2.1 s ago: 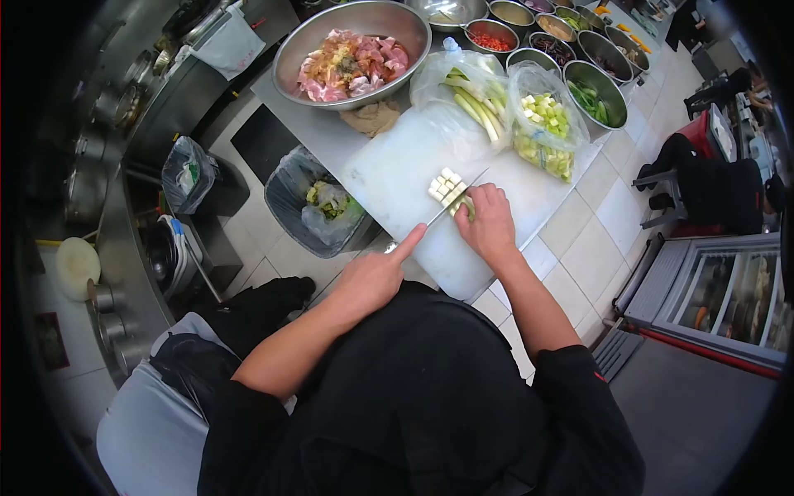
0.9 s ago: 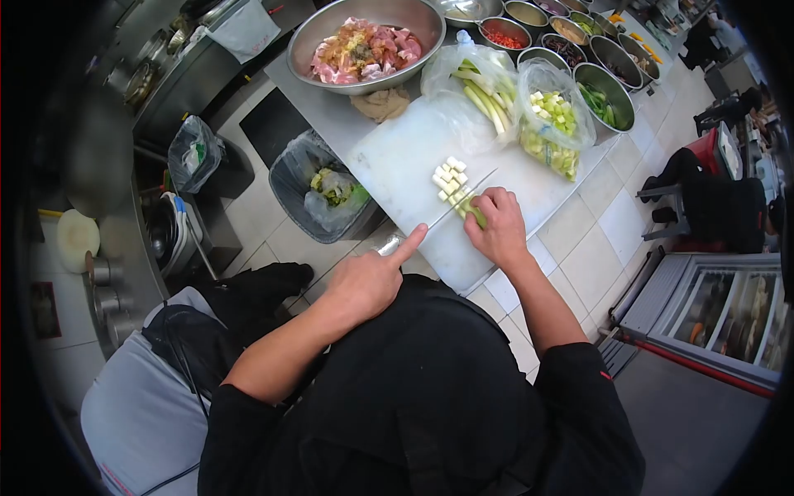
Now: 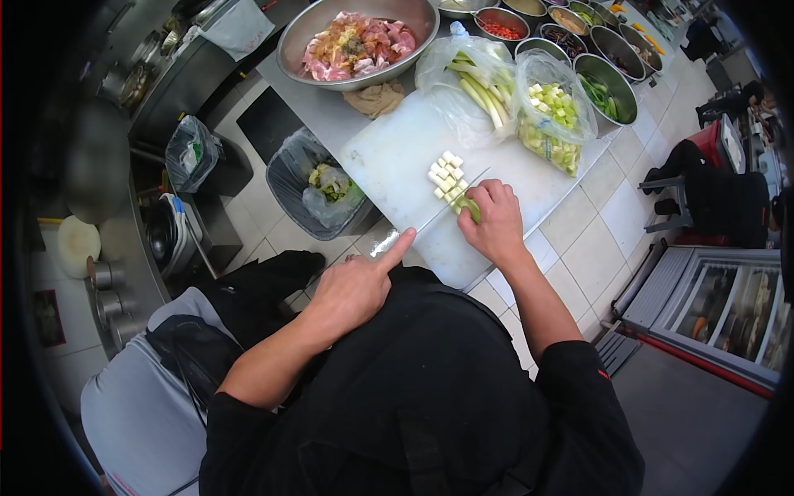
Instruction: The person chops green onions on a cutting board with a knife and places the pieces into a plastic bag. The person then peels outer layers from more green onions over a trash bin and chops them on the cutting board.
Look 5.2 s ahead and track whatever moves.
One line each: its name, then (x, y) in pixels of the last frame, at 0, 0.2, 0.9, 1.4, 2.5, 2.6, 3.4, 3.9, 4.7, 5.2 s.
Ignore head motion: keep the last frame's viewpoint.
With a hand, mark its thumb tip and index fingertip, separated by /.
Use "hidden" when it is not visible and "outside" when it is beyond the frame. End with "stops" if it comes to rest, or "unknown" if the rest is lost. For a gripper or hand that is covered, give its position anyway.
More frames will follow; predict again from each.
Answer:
chef's knife with yellow handle: (422, 229) (423, 230) (435, 234) (449, 232) (481, 225) (486, 229) (458, 238) (385, 201) (364, 225) (358, 229)
bunch of cut green onions: (457, 188) (456, 189) (463, 194) (469, 195) (476, 201) (478, 204) (476, 200) (461, 185) (453, 160) (450, 155)
left hand: (380, 277)/(407, 229) (383, 277)/(411, 232) (395, 281)/(423, 235) (407, 280)/(434, 237) (441, 265)/(466, 222) (443, 275)/(470, 229) (425, 275)/(444, 229) (364, 244)/(366, 212) (358, 234)/(373, 227) (350, 237)/(369, 233)
right hand: (468, 212)/(471, 197) (469, 208)/(469, 198) (473, 217)/(477, 201) (480, 222)/(484, 208) (494, 230)/(500, 218) (502, 232)/(509, 220) (486, 245)/(509, 211) (454, 232)/(490, 177) (421, 176)/(439, 155) (432, 158)/(439, 153)

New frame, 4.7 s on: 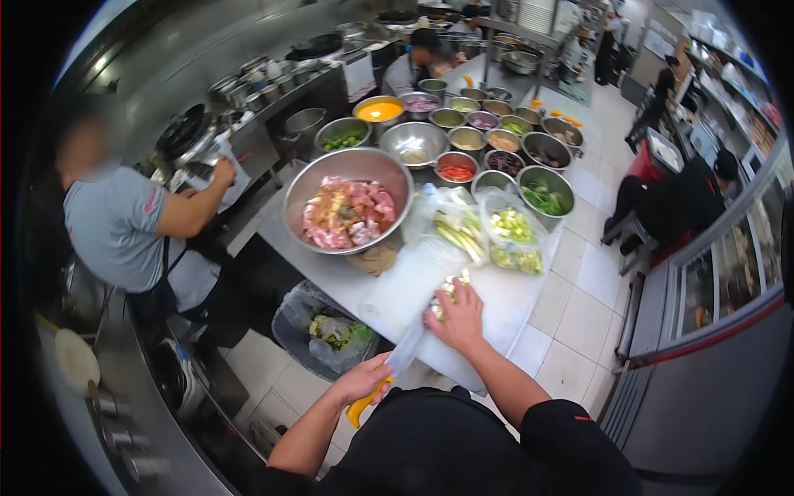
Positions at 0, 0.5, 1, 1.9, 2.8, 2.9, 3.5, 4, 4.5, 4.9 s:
chef's knife with yellow handle: (397, 361) (396, 364) (466, 284) (385, 327) (403, 358) (401, 357) (424, 322) (406, 314) stops
bunch of cut green onions: (449, 295) (446, 292) (509, 214) (514, 222) stops
left hand: (392, 369)/(400, 361) (389, 372)/(401, 366) (461, 284)/(466, 283) (380, 358)/(378, 335) (401, 358)/(404, 359) (405, 360)/(406, 362) (420, 346)/(419, 329) (405, 335)/(410, 318) (369, 358)/(344, 336) (318, 423)/(292, 417)
right hand: (428, 314)/(437, 294) (433, 298)/(438, 293) (494, 215)/(499, 209) (438, 318)/(459, 267) (429, 289)/(430, 282) (434, 289)/(436, 280) (506, 213)/(507, 210) (450, 215)/(446, 201) (438, 365)/(419, 336) (446, 371)/(423, 341)

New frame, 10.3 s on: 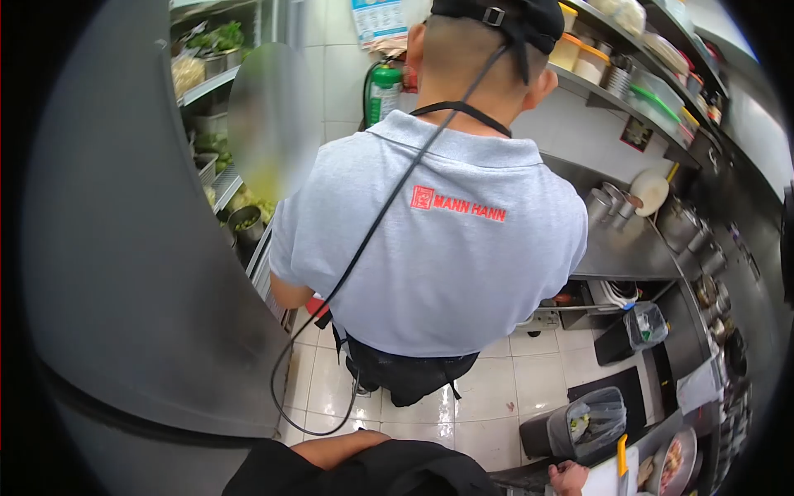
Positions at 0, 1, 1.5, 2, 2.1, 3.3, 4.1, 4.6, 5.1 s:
left hand: (392, 451)/(393, 448) (418, 447)/(413, 445) (467, 446)/(459, 443) (505, 440)/(498, 434) (528, 436)/(522, 430) (680, 368)/(678, 360) (551, 382)/(543, 385) (550, 379)/(541, 379) unknown
right hand: (551, 468)/(559, 469) (549, 469)/(557, 469) (551, 466)/(559, 465) (559, 462)/(564, 463) (562, 462)/(566, 462) (696, 405)/(711, 396) unknown

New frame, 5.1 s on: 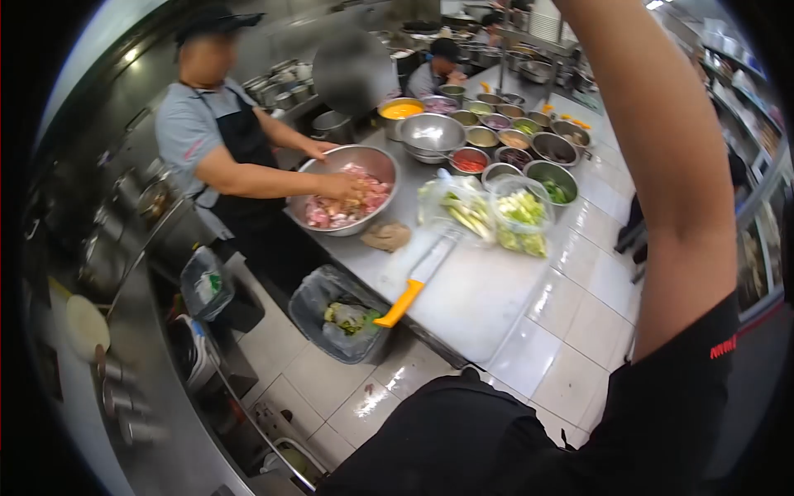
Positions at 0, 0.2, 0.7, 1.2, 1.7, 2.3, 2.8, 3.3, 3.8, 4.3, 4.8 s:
chef's knife with yellow handle: (418, 279) (418, 279) (418, 279) (417, 277) (409, 270) (411, 268) stops
pair of green onion stalks: hidden hidden hidden (463, 215) (463, 228) (470, 294) (456, 283) (449, 284) (461, 283) (453, 286) (459, 292)

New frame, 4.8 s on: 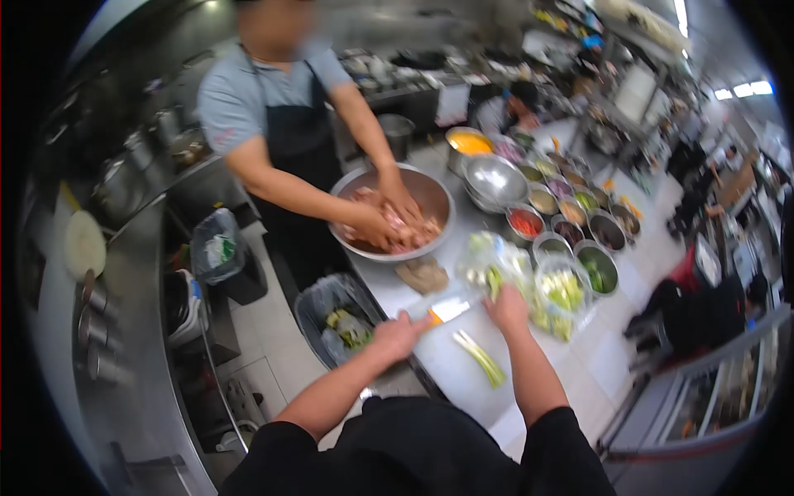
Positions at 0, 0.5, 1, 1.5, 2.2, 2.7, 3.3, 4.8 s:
chef's knife with yellow handle: (437, 314) (439, 313) (438, 314) (440, 314) (395, 343) (389, 340) (436, 319) (428, 320)
green onion stalk: (495, 284) (505, 312) (502, 348) (483, 352) stops
green onion stalk: hidden hidden hidden hidden (508, 283) (507, 311) (513, 310) (311, 313)
left hand: (420, 330)/(428, 319) (421, 331)/(432, 320) (416, 336)/(433, 319) (407, 337)/(433, 315) (364, 375)/(375, 350) (370, 363)/(365, 352) (416, 347)/(424, 324) (306, 322)/(306, 320)
right hand: (487, 301)/(501, 295) (514, 325)/(514, 320) (483, 340)/(498, 330) (472, 341)/(484, 324) (494, 296)/(503, 291) (513, 308)/(509, 293) (506, 320)/(503, 321) (339, 319)/(349, 319)

